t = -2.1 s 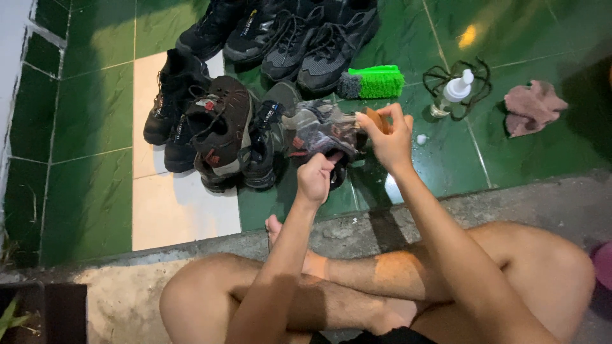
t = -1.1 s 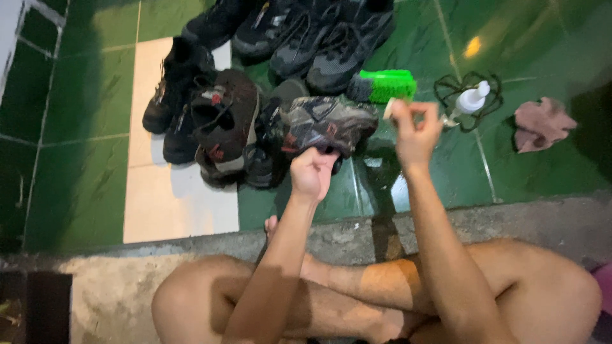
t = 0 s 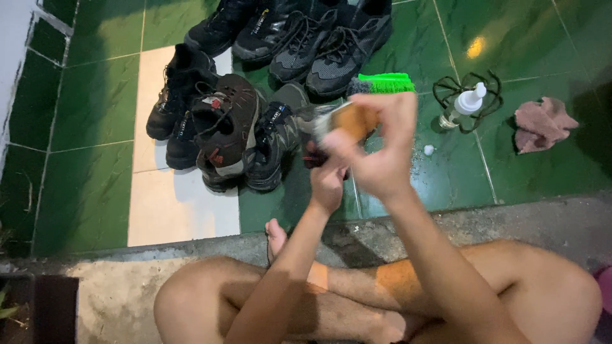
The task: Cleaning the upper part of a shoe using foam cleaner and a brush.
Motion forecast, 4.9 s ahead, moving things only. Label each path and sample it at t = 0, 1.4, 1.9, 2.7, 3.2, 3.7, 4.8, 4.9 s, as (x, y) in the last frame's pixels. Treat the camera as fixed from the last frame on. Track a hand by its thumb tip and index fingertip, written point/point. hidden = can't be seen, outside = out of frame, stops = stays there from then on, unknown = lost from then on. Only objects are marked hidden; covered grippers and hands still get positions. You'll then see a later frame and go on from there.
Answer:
brown and grey hiking shoe without laces: (316, 132) (350, 145) (337, 133) (318, 122) (318, 127) (311, 127) (320, 136) (320, 132)
wooden shoe brush: (350, 121) (355, 128) (373, 116) (347, 135) (378, 130) (341, 138) (364, 129) (367, 124)
left hand: (337, 166)/(340, 160) (346, 163)/(347, 168) (350, 162)/(353, 164) (293, 155)/(331, 131) (290, 147)/(312, 122) (305, 152)/(324, 131) (302, 157)/(329, 134) (296, 153)/(320, 132)
right hand: (329, 130)/(358, 99) (312, 137)/(353, 111) (370, 113)/(382, 115) (321, 147)/(354, 122) (365, 127)/(386, 129) (316, 146)/(347, 126) (344, 129)/(369, 119) (350, 124)/(374, 119)

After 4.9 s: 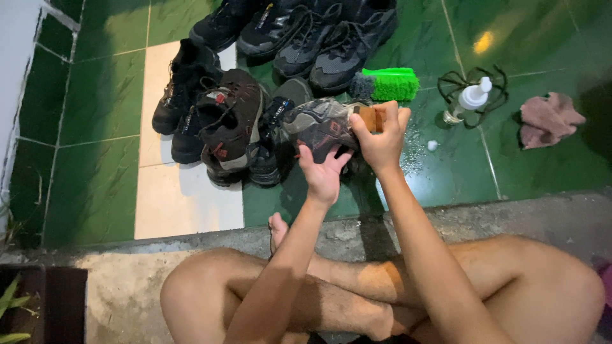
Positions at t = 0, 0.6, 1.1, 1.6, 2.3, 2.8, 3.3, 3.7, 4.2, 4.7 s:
brown and grey hiking shoe without laces: (323, 126) (318, 117) (323, 123) (344, 132) (329, 131) (339, 135) (336, 136) (324, 135) (318, 133) (320, 128)
wooden shoe brush: (369, 118) (346, 134) (387, 121) (384, 114) (370, 118) (387, 108) (380, 112) (384, 117) (362, 118) (396, 109)
left hand: (299, 147)/(323, 126) (281, 149)/(337, 143) (290, 138)/(320, 118) (322, 147)/(345, 129) (321, 152)/(344, 133) (313, 154)/(335, 136) (318, 149)/(337, 132) (289, 144)/(319, 128) (288, 138)/(318, 127) (290, 137)/(305, 130)
right hand: (352, 118)/(376, 113) (321, 144)/(352, 120) (367, 118)/(394, 116) (374, 108)/(392, 110) (349, 116)/(383, 109) (376, 105)/(400, 106) (363, 111)/(388, 113) (370, 114)/(394, 116) (340, 118)/(371, 111) (387, 105)/(404, 109)

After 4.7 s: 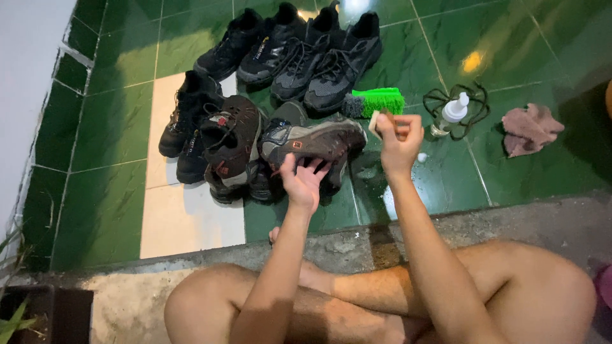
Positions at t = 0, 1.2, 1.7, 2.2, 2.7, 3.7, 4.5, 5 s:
brown and grey hiking shoe without laces: (316, 144) (326, 159) (328, 169) (330, 173) (336, 169) (337, 163) (332, 164) (327, 159)
wooden shoe brush: (384, 124) (379, 134) (382, 135) (366, 134) (400, 137) (379, 131) (364, 141) (335, 168)
left hand: (288, 153)/(302, 147) (355, 164)/(344, 170) (351, 175)/(350, 184) (357, 180)/(360, 186) (355, 178)/(354, 188) (334, 162)/(344, 165) (320, 162)/(337, 158) (311, 166)/(333, 161)
right hand: (375, 121)/(392, 124) (367, 129)/(386, 129) (366, 133)/(392, 132) (358, 133)/(374, 124) (387, 134)/(410, 138) (363, 132)/(391, 123) (346, 146)/(371, 131) (320, 181)/(336, 158)

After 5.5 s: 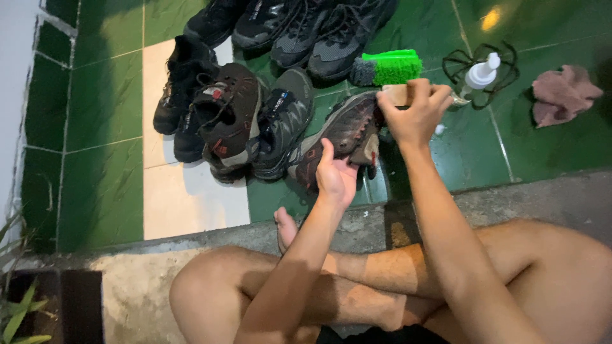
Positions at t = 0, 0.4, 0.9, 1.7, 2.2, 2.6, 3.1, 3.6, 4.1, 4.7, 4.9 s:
brown and grey hiking shoe without laces: (342, 136) (332, 133) (340, 135) (343, 152) (342, 147) (347, 142) (342, 142) (348, 145) (349, 147) (346, 152) (347, 153)
wooden shoe brush: (400, 96) (347, 133) (381, 97) (407, 98) (386, 106) (420, 91) (399, 93) (427, 101) (409, 113) (413, 104) (414, 94)
left hand: (324, 138)/(346, 130) (315, 138)/(337, 129) (321, 137)/(342, 130) (355, 156)/(354, 164) (353, 150)/(351, 158) (349, 152)/(350, 157) (344, 148)/(345, 147) (339, 137)/(339, 141) (339, 144)/(333, 153) (341, 153)/(344, 153) (341, 154)/(343, 152)
right hand: (382, 98)/(411, 91) (330, 143)/(350, 120) (361, 97)/(394, 90) (389, 96)/(416, 95) (366, 107)/(396, 99) (403, 87)/(430, 89) (385, 91)/(409, 91) (427, 91)/(436, 93) (409, 104)/(410, 103) (403, 102)/(421, 96) (409, 83)/(421, 94)

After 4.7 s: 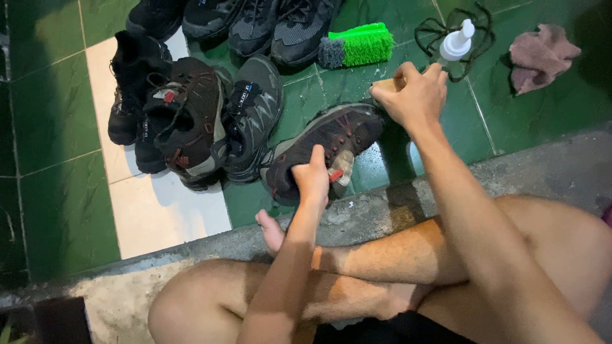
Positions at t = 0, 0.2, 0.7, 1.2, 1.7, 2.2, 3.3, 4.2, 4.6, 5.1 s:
wooden shoe brush: (388, 88) (387, 78) (388, 97) (375, 100) (395, 100) (368, 103) (393, 97) (378, 93) (387, 100) (350, 111)
left hand: (318, 149)/(322, 147) (319, 149)/(320, 146) (318, 151)/(320, 154) (318, 150)/(318, 149) (319, 148)/(319, 150) (318, 146)/(319, 149) (317, 149)/(318, 148) (318, 146)/(317, 145) (322, 129)/(315, 135) (318, 140)/(315, 139)
right hand: (377, 86)/(396, 78) (380, 66)/(395, 77) (376, 99)/(390, 92) (371, 93)/(378, 88) (380, 101)/(404, 95) (355, 109)/(375, 94) (383, 87)/(403, 91) (372, 91)/(387, 82) (370, 100)/(393, 95) (333, 120)/(358, 95)

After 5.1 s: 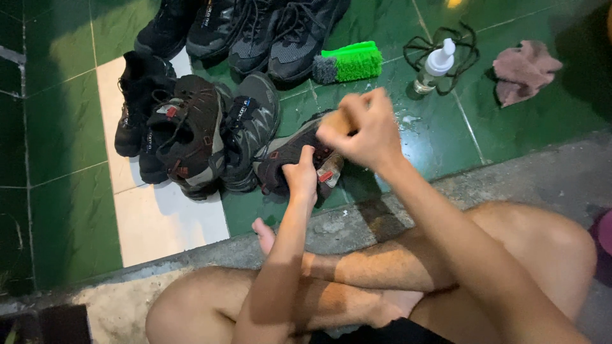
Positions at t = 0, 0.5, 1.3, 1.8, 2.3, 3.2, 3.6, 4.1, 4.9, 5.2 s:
brown and grey hiking shoe without laces: (306, 155) (316, 146) (313, 151) (309, 149) (312, 143) (312, 145) (312, 146) (316, 144) (317, 146) (312, 150)
wooden shoe brush: (339, 122) (384, 95) (357, 109) (338, 125) (311, 156) (338, 128) (350, 115) (356, 108) (357, 109) (348, 112)
left hand: (312, 150)/(309, 149) (309, 146)/(307, 150) (292, 143)/(312, 140) (285, 146)/(310, 139) (283, 145)/(317, 138) (282, 144)/(316, 135) (278, 145)/(314, 133) (282, 147)/(318, 138) (291, 146)/(323, 138) (290, 144)/(318, 134)
right hand: (324, 131)/(346, 107) (366, 97)/(394, 87) (338, 114)/(367, 98) (326, 137)/(345, 115) (299, 171)/(310, 141) (325, 142)/(341, 118) (329, 127)/(352, 106) (338, 122)/(360, 104) (338, 118)/(363, 103) (327, 121)/(350, 102)

